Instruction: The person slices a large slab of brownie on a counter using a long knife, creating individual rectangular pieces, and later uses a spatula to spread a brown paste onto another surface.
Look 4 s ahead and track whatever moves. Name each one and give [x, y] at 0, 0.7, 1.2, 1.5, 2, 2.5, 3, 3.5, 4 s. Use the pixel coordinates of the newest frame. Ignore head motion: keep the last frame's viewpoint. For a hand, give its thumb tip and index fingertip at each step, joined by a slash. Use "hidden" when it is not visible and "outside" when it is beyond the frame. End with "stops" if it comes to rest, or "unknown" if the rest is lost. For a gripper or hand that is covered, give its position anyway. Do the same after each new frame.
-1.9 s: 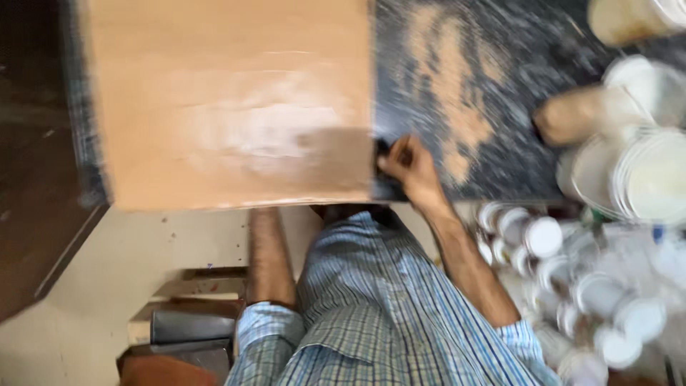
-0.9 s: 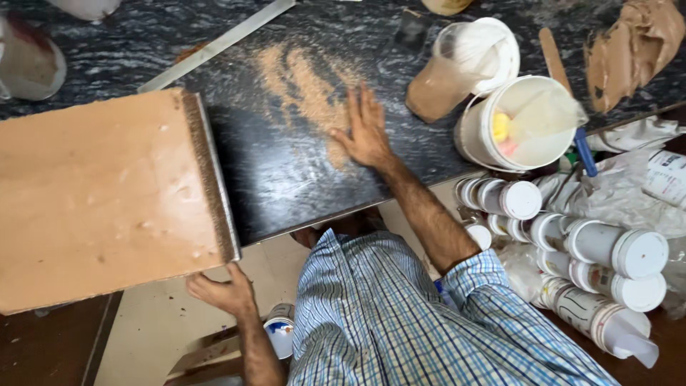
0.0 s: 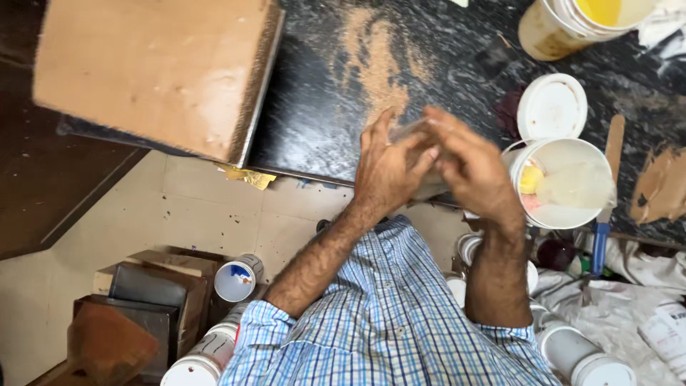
clear plastic bag of crumbs: [420, 159] [307, 200] [310, 186] [315, 179] [321, 168] [315, 171] [314, 190] [305, 194] [312, 203]
pile of brown crumbs: [377, 64] [398, 56] [374, 64] [366, 74] [368, 98] [356, 95] [345, 108] [335, 109] [355, 107]
left hand: [431, 155]/[426, 132] [296, 214]/[284, 166] [297, 213]/[286, 159] [302, 212]/[288, 155] [310, 200]/[293, 149] [307, 196]/[284, 149] [305, 216]/[281, 173] [300, 221]/[270, 175] [293, 228]/[282, 177]
right hand: [441, 160]/[428, 122] [406, 87]/[451, 68] [396, 69]/[429, 35] [360, 72]/[381, 32] [340, 46]/[353, 6] [341, 66]/[328, 30] [297, 91]/[275, 57] [340, 108]/[326, 62] [366, 122]/[372, 71]

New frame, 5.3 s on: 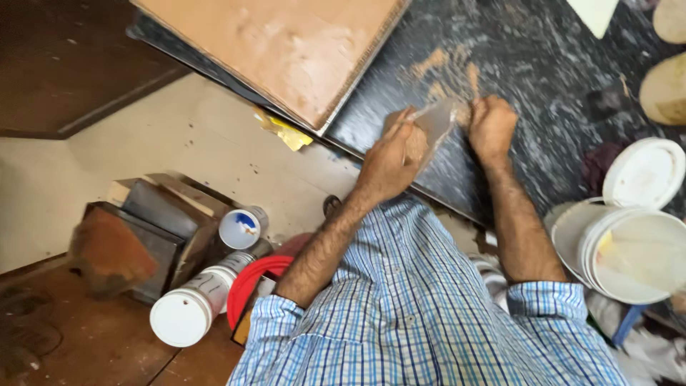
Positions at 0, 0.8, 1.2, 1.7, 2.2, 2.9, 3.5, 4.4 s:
clear plastic bag of crumbs: [427, 129] [427, 147] [407, 169] [343, 200] [351, 199] [354, 183] [353, 169] [349, 164]
pile of brown crumbs: [448, 77] [480, 106] [476, 108] [456, 107] [440, 110] [418, 115] [408, 110] [361, 134]
left hand: [413, 160]/[412, 110] [427, 172]/[418, 117] [385, 199]/[384, 132] [334, 233]/[320, 178] [340, 236]/[325, 184] [357, 203]/[335, 166] [368, 187]/[337, 147] [366, 176]/[329, 142]
right hand: [478, 100]/[480, 104] [436, 131]/[435, 122] [519, 130]/[554, 125] [523, 61]/[536, 52] unknown

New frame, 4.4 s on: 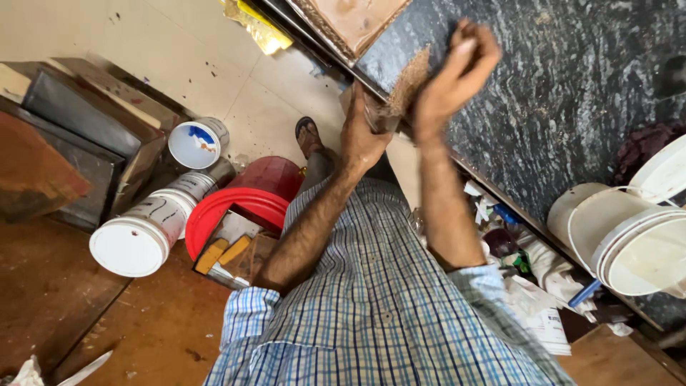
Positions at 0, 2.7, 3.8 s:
clear plastic bag of crumbs: [375, 112] [388, 137] [379, 157]
left hand: [394, 129]/[353, 78] [378, 148]/[366, 92] [375, 175]/[370, 123]
right hand: [467, 38]/[475, 20] [523, 115]/[520, 111] [485, 153]/[492, 135]

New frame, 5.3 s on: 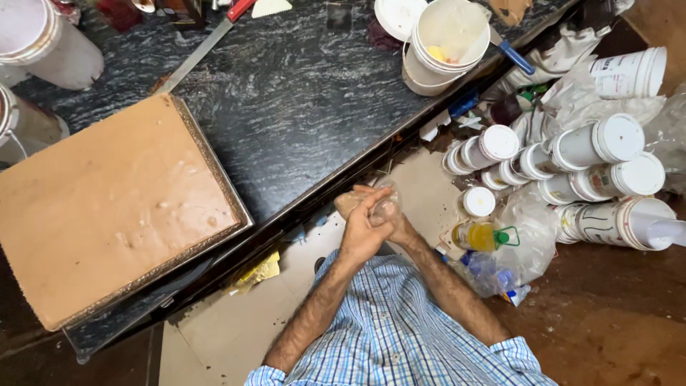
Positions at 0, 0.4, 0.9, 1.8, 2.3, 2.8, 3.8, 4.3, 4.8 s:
clear plastic bag of crumbs: [370, 206] [375, 216] [384, 189] [375, 190] [426, 67] [369, 85] hidden hidden hidden
white plastic bucket: [445, 45] [445, 45] [445, 45] [445, 45] [439, 60] [379, 76] [424, 136] [489, 104] hidden
round white bucket lid: [399, 15] [399, 15] [399, 15] [399, 15] [399, 15] outside [424, 133] [494, 95] hidden
maroon cloth rag: [379, 34] [379, 34] [379, 34] [379, 34] [379, 34] [379, 34] [379, 34] [378, 43] [370, 64]
left hand: [390, 225]/[390, 191] [337, 192]/[357, 199] [377, 213]/[366, 188] [347, 192]/[368, 192] [406, 72]/[385, 55] [354, 90]/[331, 70] [374, 118]/[374, 120] [383, 61]/[363, 37] [362, 81]/[346, 78]
right hand: [366, 223]/[364, 191] [383, 190]/[364, 191] [396, 179]/[383, 171] [385, 199]/[384, 171] [425, 64]/[421, 44] [407, 46]/[410, 26] [447, 126]/[441, 128] [507, 106]/[506, 111] [494, 87]/[490, 91]

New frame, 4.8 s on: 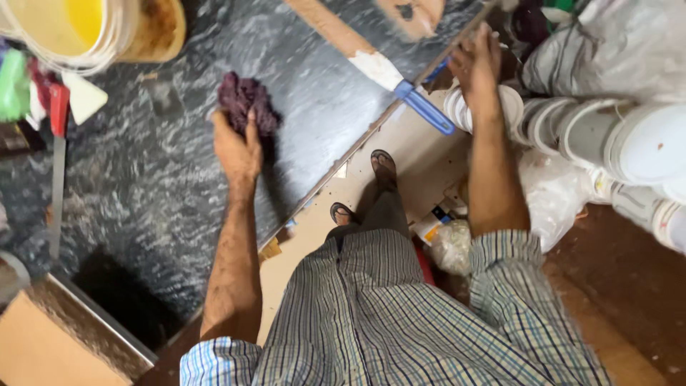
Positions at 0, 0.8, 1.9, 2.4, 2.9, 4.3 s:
maroon cloth rag: [247, 104] [317, 268] [168, 304] [158, 323] [172, 308] [154, 313]
small dark square scraper: [153, 94] [153, 94] [153, 94] [153, 94] [82, 70] [72, 373]
left hand: [253, 115]/[234, 114] [315, 249]/[330, 221] [182, 263]/[194, 242] [214, 280]/[214, 246] [223, 263]/[222, 239] [204, 254]/[222, 243]
right hand: [479, 37]/[474, 40] [277, 267]/[263, 220] [240, 293]/[231, 264] [162, 49]/[204, 8] [159, 45]/outside [233, 233]/[228, 218]

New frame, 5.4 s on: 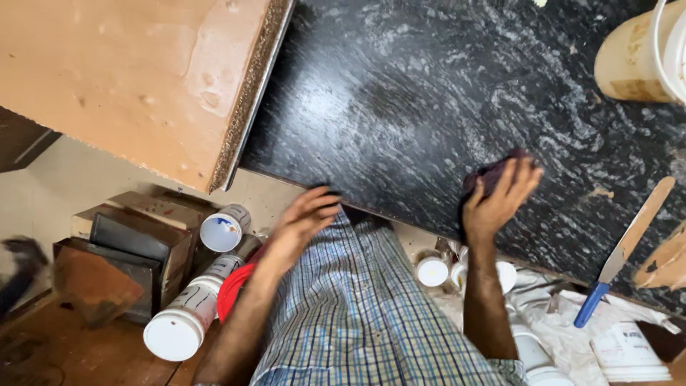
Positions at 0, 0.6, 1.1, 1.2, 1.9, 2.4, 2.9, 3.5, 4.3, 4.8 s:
large frosted brownie slab on a board: [134, 75] [195, 67] [285, 89] [295, 98] [363, 127] [420, 199] [414, 133] [419, 122] stops
maroon cloth rag: [497, 177] [539, 100] [625, 55] stops
long dark-handled knife: hidden hidden hidden hidden hidden hidden hidden hidden outside [669, 302]
left hand: [318, 221]/[324, 189] [158, 152]/[153, 131] [175, 85]/[189, 70] [180, 80]/[193, 65] [299, 95]/[311, 78] [333, 147]/[344, 125] [300, 216]/[326, 183] [321, 202]/[336, 168] [411, 227]/[411, 214] [480, 216]/[476, 203]
right hand: [493, 174]/[523, 161] [504, 107]/[501, 101] [386, 164]/[372, 148] [392, 173]/[381, 155] [398, 261]/[398, 238] [388, 301]/[390, 282] [350, 222]/[356, 204] [426, 299]/[435, 279] outside [643, 331]/[612, 334]

